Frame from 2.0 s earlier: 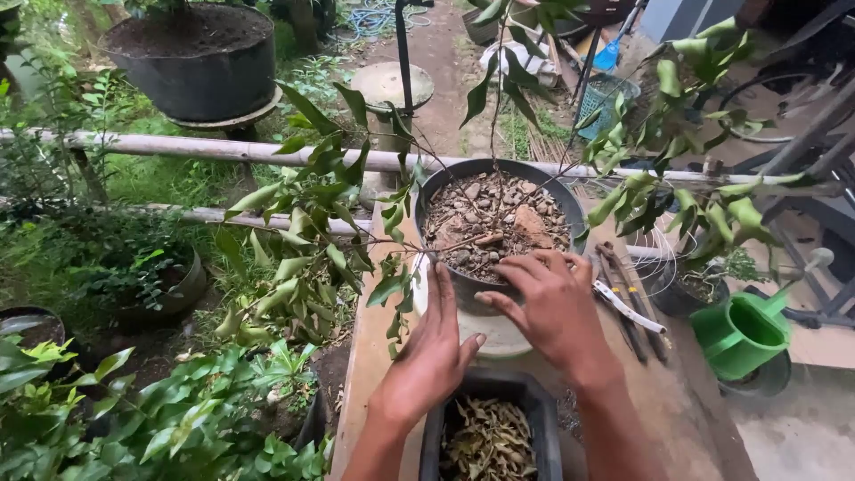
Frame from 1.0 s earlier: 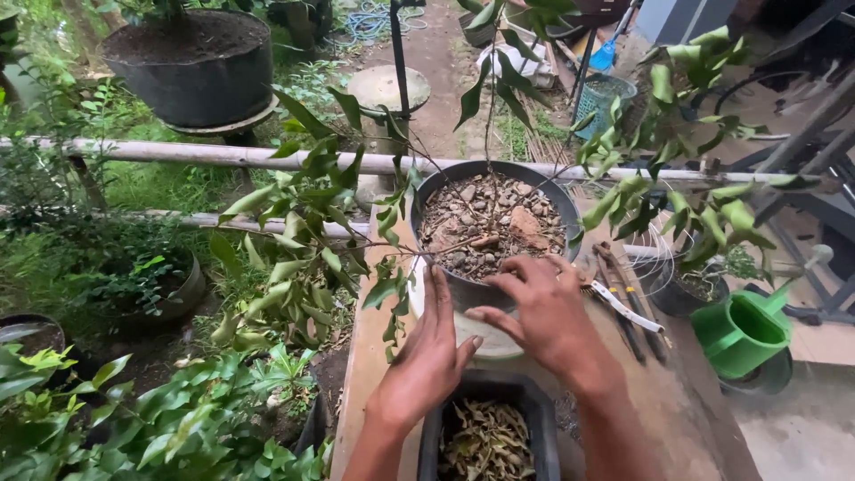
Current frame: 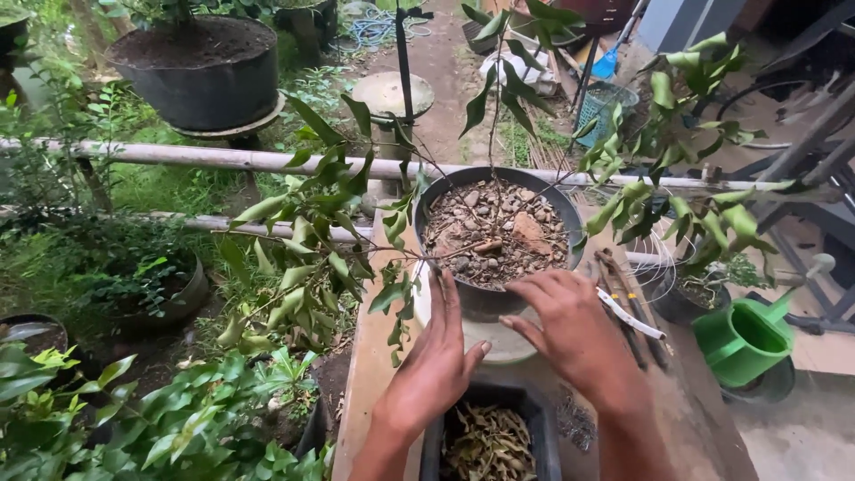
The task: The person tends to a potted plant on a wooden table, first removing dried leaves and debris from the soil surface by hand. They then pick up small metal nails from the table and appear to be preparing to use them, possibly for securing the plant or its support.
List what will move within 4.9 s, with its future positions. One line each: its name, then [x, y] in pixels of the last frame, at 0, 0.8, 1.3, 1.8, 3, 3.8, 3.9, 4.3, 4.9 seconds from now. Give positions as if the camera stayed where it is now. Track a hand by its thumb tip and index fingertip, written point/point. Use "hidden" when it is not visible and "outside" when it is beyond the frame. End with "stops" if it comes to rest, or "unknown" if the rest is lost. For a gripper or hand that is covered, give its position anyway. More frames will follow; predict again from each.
left hand: [491, 346]/[444, 270] [494, 346]/[441, 271] [467, 354]/[464, 330] [478, 347]/[444, 281] [483, 347]/[448, 274] [483, 356]/[454, 283] [484, 357]/[454, 284] [485, 358]/[455, 284] [480, 361]/[455, 297]
right hand: [506, 328]/[505, 285] [566, 296]/[553, 276] [574, 307]/[561, 281] [550, 311]/[539, 307] [546, 267]/[547, 260] [537, 249]/[551, 259] [543, 244]/[555, 255] [540, 334]/[536, 334] [524, 247]/[527, 232]

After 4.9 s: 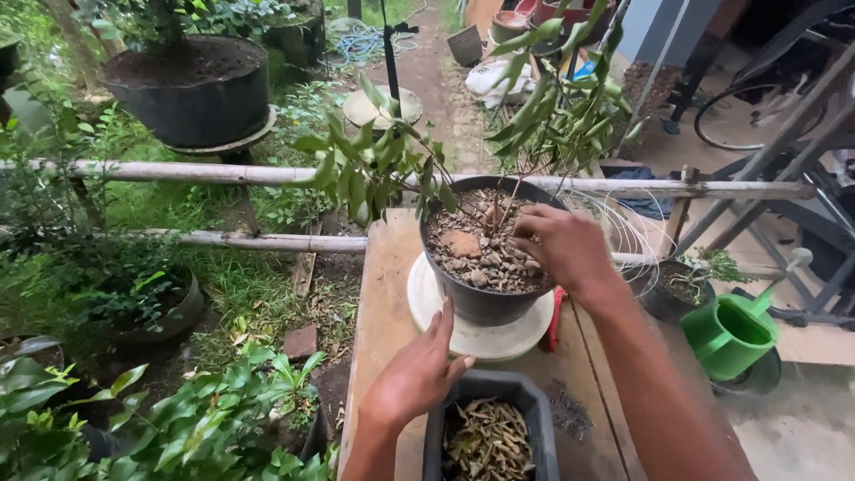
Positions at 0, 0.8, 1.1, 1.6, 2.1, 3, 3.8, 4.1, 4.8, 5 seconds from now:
dark rectangular tub of dried leaves: [490, 434] [490, 434] [490, 434] [490, 434] [490, 434] [490, 434] [490, 434] [490, 434] [487, 457] [482, 457]
left hand: [473, 358]/[447, 299] [419, 241]/[419, 238] [446, 225]/[433, 218] [446, 221]/[437, 222] [431, 208]/[441, 214] [446, 209]/[433, 219] [469, 238]/[449, 237] [477, 248]/[465, 255] [475, 404]/[461, 396] [457, 419]/[461, 400]
right hand: [510, 248]/[513, 234] [542, 235]/[541, 215] [546, 231]/[550, 225] [556, 230]/[548, 224] [542, 326]/[534, 327] [518, 435]/[505, 422] [465, 263]/[459, 240] [484, 272]/[479, 263] [502, 436]/[496, 422] [477, 476]/[473, 423]

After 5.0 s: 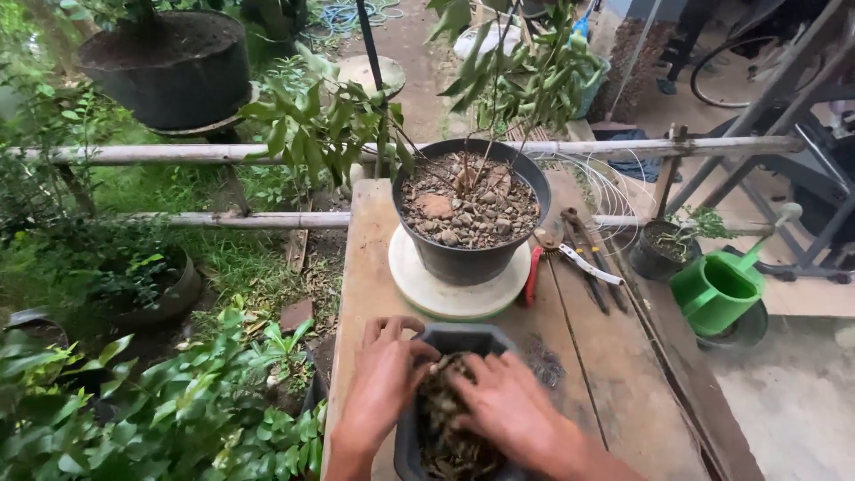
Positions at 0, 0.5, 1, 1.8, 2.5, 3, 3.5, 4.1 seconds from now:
dark rectangular tub of dried leaves: [457, 405] [459, 395] [476, 371] stops
left hand: [433, 371]/[437, 354] [421, 357]/[411, 337] [422, 315]/[412, 306] [390, 300]/[408, 307] [411, 306]/[431, 307] stops
right hand: [456, 424]/[451, 376] [460, 415]/[458, 397] [537, 206]/[535, 201] [523, 188]/[525, 181] [536, 207]/[535, 204] [527, 207]/[530, 192] [506, 310]/[491, 298] [528, 240]/[530, 248]

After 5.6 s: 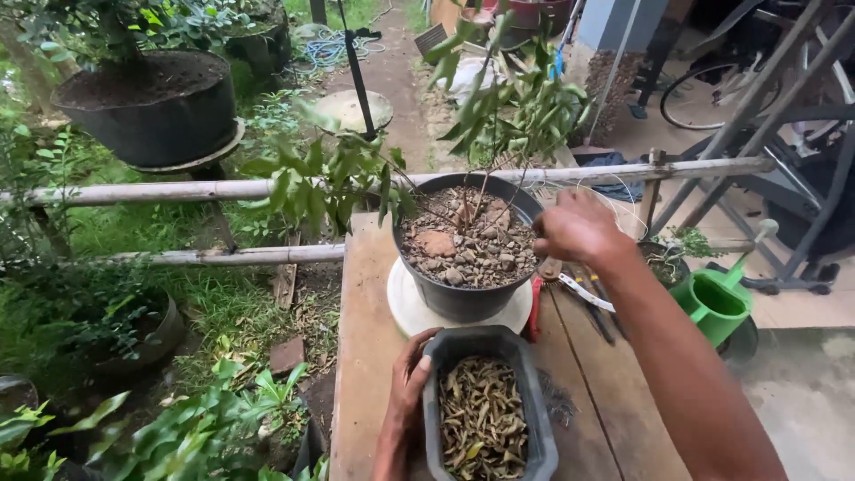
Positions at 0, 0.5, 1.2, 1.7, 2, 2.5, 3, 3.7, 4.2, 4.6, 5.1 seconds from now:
right hand: [530, 253]/[536, 237] [528, 246]/[536, 242] [485, 236]/[514, 244] [495, 228]/[508, 237] [493, 227]/[496, 223] [497, 244]/[494, 233] [501, 234]/[498, 229] [497, 244]/[497, 240] [501, 242]/[507, 243] [511, 253]/[514, 241] [490, 407]/[490, 402]

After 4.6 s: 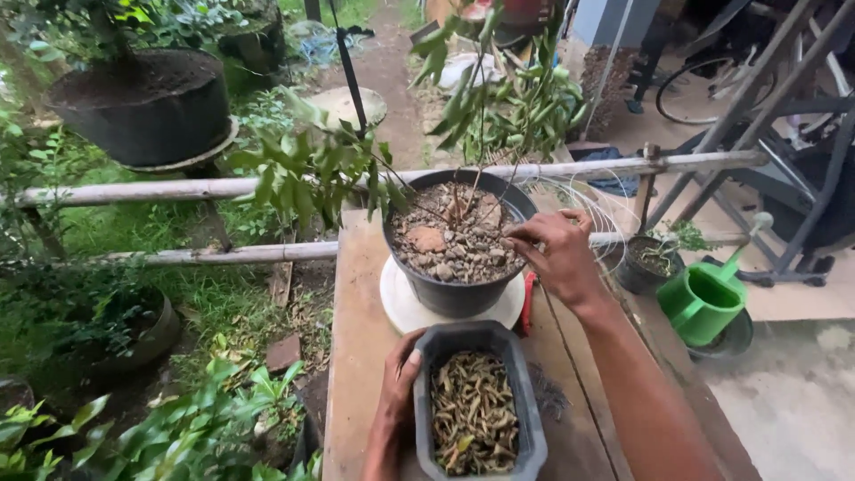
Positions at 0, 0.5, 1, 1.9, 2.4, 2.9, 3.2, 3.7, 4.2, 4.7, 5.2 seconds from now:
left hand: [419, 355]/[431, 329] [418, 356]/[432, 329] [417, 355]/[431, 329] [414, 354]/[431, 330] [404, 351]/[427, 330] [402, 291]/[402, 260] [416, 291]/[391, 250] [415, 291]/[379, 249] [413, 292]/[379, 251] [420, 295]/[376, 249] [423, 296]/[380, 250]
right hand: [503, 249]/[506, 237] [481, 403]/[482, 397] [463, 283]/[450, 263] [465, 259]/[468, 252] [470, 410]/[465, 397] [492, 287]/[493, 269] [477, 303]/[472, 287] [435, 267]/[421, 250] [427, 254]/[426, 253] [394, 253]/[386, 239] [407, 240]/[402, 229]

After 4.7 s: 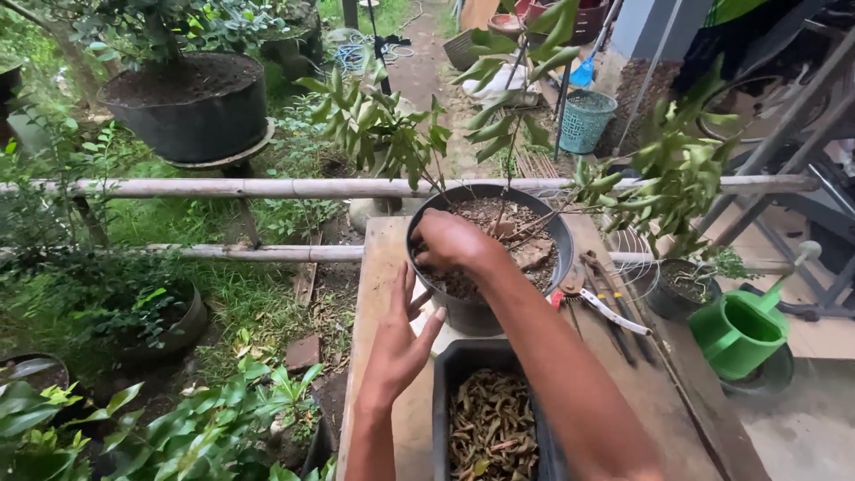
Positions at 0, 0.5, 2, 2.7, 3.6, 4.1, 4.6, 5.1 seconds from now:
left hand: [444, 310]/[401, 260] [447, 311]/[406, 261] [448, 318]/[418, 267] [456, 321]/[441, 275] [465, 322]/[440, 276] [464, 324]/[442, 276] [465, 327]/[442, 276] [463, 326]/[448, 283]
right hand: [419, 265]/[412, 250] [434, 253]/[429, 242] [439, 262]/[438, 258] [491, 369]/[489, 364] [511, 239]/[522, 231] [526, 244]/[535, 228] [546, 240]/[554, 244] [536, 372]/[529, 356]

